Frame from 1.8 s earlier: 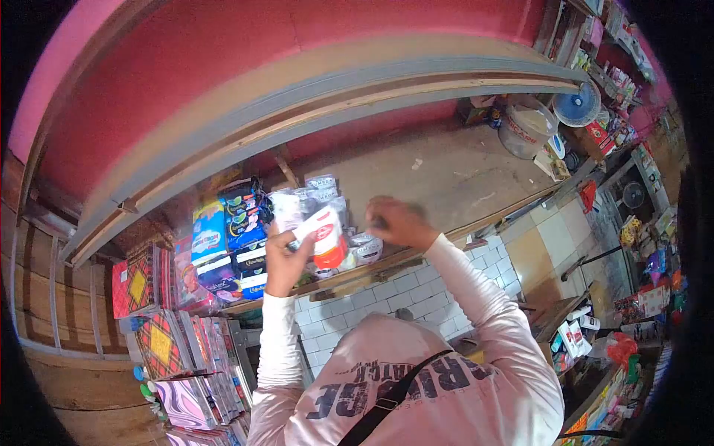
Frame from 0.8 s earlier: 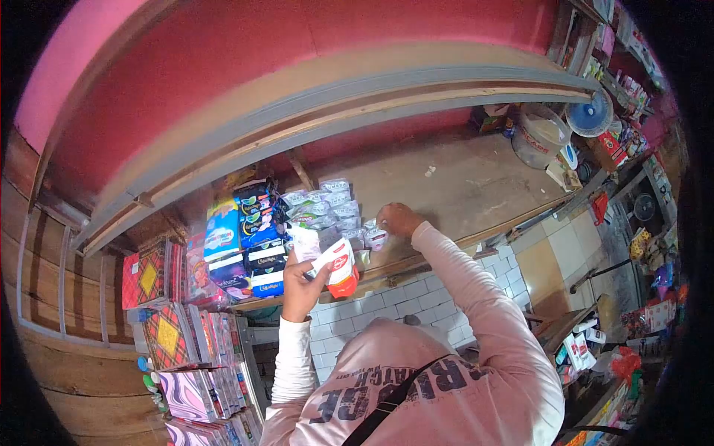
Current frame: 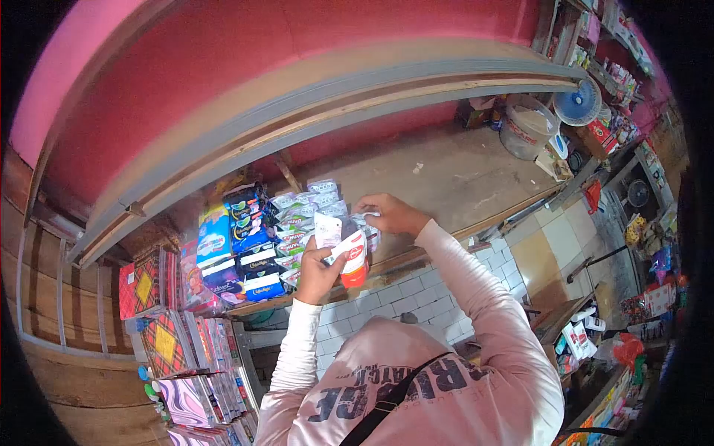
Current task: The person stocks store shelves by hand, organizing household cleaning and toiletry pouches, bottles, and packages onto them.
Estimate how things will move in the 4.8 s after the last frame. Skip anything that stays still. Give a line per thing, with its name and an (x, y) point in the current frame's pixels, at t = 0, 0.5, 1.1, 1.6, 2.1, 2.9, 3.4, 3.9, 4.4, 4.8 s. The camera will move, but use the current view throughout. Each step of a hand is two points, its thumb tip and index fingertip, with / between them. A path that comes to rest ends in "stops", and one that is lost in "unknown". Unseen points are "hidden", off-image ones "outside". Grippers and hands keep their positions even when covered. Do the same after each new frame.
red and white soap refill pouch: (353, 260) (370, 239) (377, 249) (368, 256) stops
small white and pink pouch: (364, 221) (362, 221) (362, 221) (362, 221) (361, 220) (372, 216) (379, 229) (366, 233) hidden hidden
small white and pink pouch: (327, 232) (309, 226) (284, 244) (297, 237) (300, 236) (299, 241) (292, 247) (297, 245) (340, 233) (357, 232)
left hand: (346, 256)/(341, 249) (332, 246)/(330, 242) (305, 259)/(304, 258) (318, 256)/(315, 254) (319, 255)/(318, 254) (318, 259)/(316, 258) (312, 263)/(312, 263) (317, 263)/(315, 262) (351, 250)/(336, 261) (327, 242)/(361, 221)
right hand: (367, 222)/(360, 214) (377, 229)/(374, 224) (380, 246)/(377, 242) (372, 250)/(369, 245) (374, 226)/(370, 224) (366, 214)/(369, 207) (384, 219)/(381, 219) (371, 228)/(365, 225) (343, 211)/(340, 218) (358, 205)/(353, 207)

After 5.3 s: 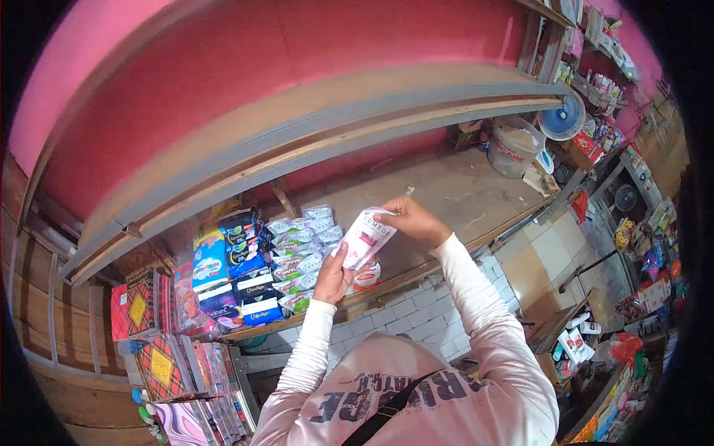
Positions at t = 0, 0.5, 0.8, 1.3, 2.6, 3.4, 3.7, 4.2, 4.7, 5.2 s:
small white and pink pouch: hidden hidden hidden hidden hidden outside outside outside (464, 432) (460, 429)
left hand: (343, 245)/(356, 240) (336, 261)/(333, 254) (336, 264)/(335, 258) (337, 262)/(334, 255) (383, 376)/(387, 369) (430, 405)/(433, 399) (434, 405)/(437, 398) outside (462, 430)/(458, 425) (457, 426)/(455, 423)
right hand: (377, 217)/(372, 218) (367, 227)/(367, 228) (357, 243)/(358, 244) (354, 244)/(350, 237) (430, 442)/(431, 439) outside outside outside outside outside

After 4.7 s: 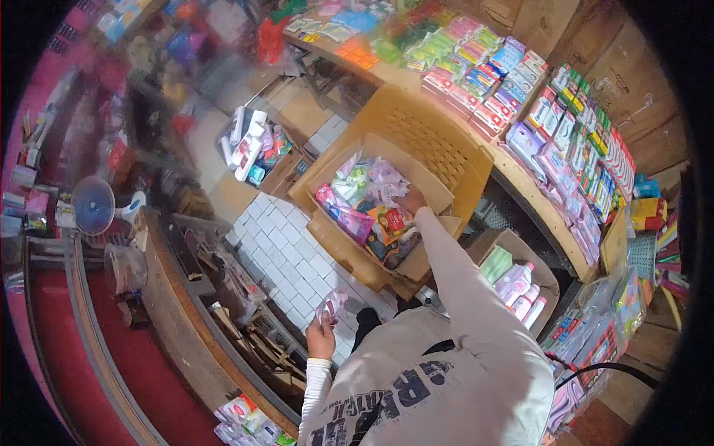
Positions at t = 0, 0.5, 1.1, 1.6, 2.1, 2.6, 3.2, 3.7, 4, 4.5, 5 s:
small white and pink pouch: (331, 307) (327, 315) (327, 335) (254, 397) (248, 435) outside outside (197, 432) (185, 426) (215, 418) (213, 418)
small white and pink pouch: (394, 192) (384, 179) (291, 314) (229, 388) (189, 419) (217, 422) stops
left hand: (326, 313)/(328, 311) (323, 321)/(325, 318) (309, 334)/(314, 331) (252, 400)/(251, 394) (251, 439)/(249, 435) outside outside (202, 436)/(204, 435) (209, 441)/(211, 440) (230, 433)/(227, 431) (224, 432)/(220, 430)
right hand: (393, 196)/(407, 187) (392, 175)/(387, 176) (289, 307)/(286, 299) (224, 382)/(227, 379) (180, 413)/(180, 411) (213, 420)/(212, 417) (210, 414)/(211, 415) (185, 432)/(187, 433) (177, 422)/(179, 423) (212, 416)/(213, 418) (206, 412)/(203, 416)

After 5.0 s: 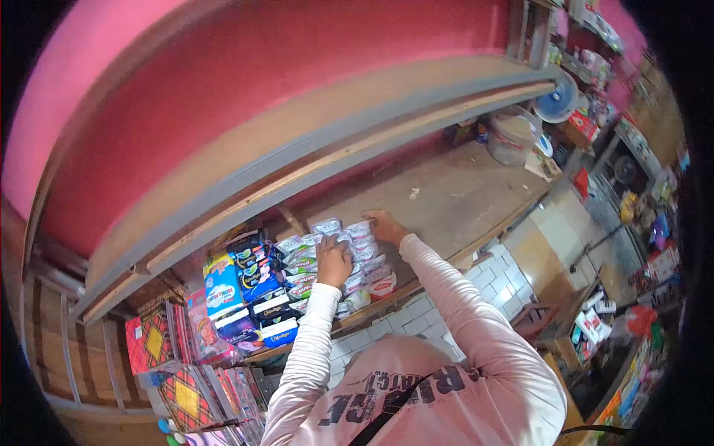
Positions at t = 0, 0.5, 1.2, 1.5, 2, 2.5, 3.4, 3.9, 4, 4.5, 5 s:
small white and pink pouch: hidden hidden (557, 417) (557, 417) (559, 411) (558, 410) (531, 440) (520, 415) (513, 403) (425, 302) (367, 208)
left hand: (347, 252)/(347, 243) (428, 332)/(432, 326) (414, 361)/(411, 356) (514, 397)/(512, 393) (552, 405)/(554, 401) (551, 404)/(549, 403) (528, 420)/(528, 420) (502, 388)/(504, 403) (494, 375)/(502, 390) (402, 306)/(419, 315) (349, 297)/(362, 295)
right hand: (370, 223)/(362, 214) (454, 328)/(456, 321) outside outside (492, 438)/(500, 437) (492, 435)/(494, 436) (527, 443)/(527, 437) (525, 420)/(533, 407) (522, 404)/(524, 395) (454, 289)/(451, 285) (385, 201)/(383, 198)

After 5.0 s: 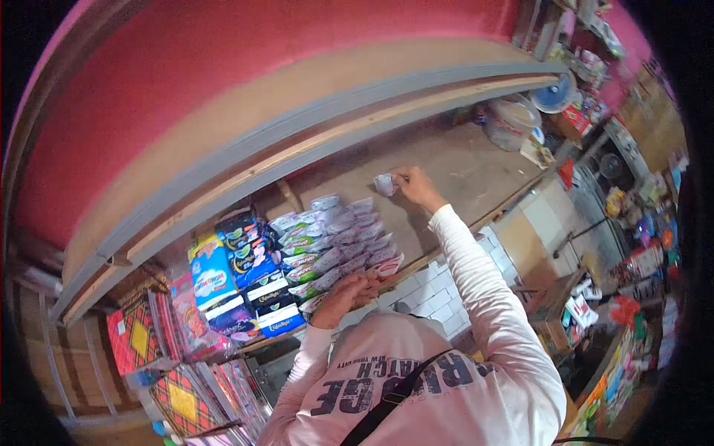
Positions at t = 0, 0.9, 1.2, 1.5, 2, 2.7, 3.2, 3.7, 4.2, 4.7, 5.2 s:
small white and pink pouch: (385, 184) (359, 193) (368, 193) hidden hidden hidden hidden hidden hidden hidden hidden
bright pink refill pouch: (515, 396) (515, 396) (515, 396) (515, 396) (515, 396) (532, 399) (577, 415) (592, 425) (590, 445) (563, 445) (599, 436)
left hand: (362, 280)/(373, 278) (333, 281)/(339, 276) (359, 275)/(366, 269) (408, 286)/(414, 284) (463, 336)/(461, 335) (530, 369)/(527, 365) (531, 367)/(529, 364) (530, 379)/(529, 376) (526, 383)/(525, 379) (520, 383)/(520, 380) (517, 375)/(516, 372)
right hand: (395, 177)/(392, 174) (366, 191)/(359, 185) (432, 210)/(428, 205) (475, 297)/(473, 293) (480, 394)/(478, 395) (513, 398)/(509, 403) (559, 411)/(552, 412) (564, 417)/(559, 415) (533, 439)/(528, 436) (492, 424)/(488, 428) (502, 409)/(501, 413)

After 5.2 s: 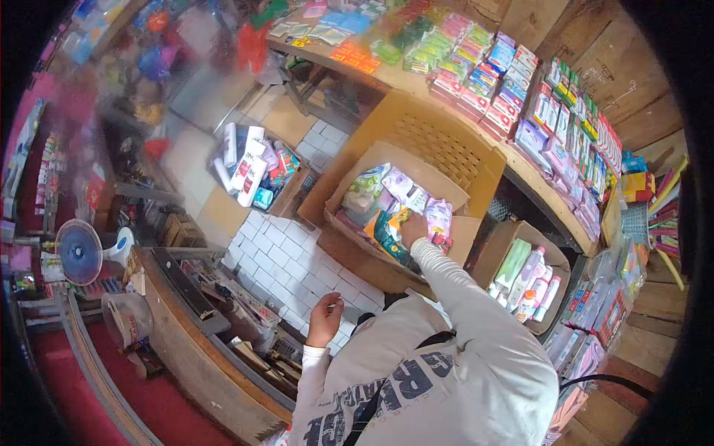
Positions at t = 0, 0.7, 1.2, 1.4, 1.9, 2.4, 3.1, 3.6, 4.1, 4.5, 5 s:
orange and green Wipol pouch: (399, 225) (450, 196) (438, 224) stops
white and lilac refill pouch: (402, 186) (402, 186) (402, 186) (402, 186) (402, 186) (400, 179) (363, 215) (299, 286) (317, 315) (289, 368) (326, 424)
yellow-edged refill pouch: (409, 206) (409, 206) (409, 206) (409, 206) (409, 206) (409, 206) (409, 206) (408, 208) (379, 206) (301, 322) (302, 415)
left hand: (340, 303)/(339, 296) (347, 295)/(346, 287) (339, 303)/(337, 296) (342, 304)/(339, 297) (345, 297)/(343, 291) (366, 246)/(364, 240) (351, 219)/(356, 225) (289, 290)/(287, 313) (304, 315)/(309, 327) (275, 375)/(277, 362) (309, 433)/(303, 425)
right hand: (402, 234)/(408, 227) (456, 201)/(461, 202) (422, 234)/(427, 228) (388, 224)/(389, 207) (394, 228)/(389, 219) (407, 186)/(411, 182) (404, 195)/(398, 211) (404, 214)/(408, 213) (394, 204)/(386, 208) (331, 290)/(304, 299) (299, 402)/(289, 399)

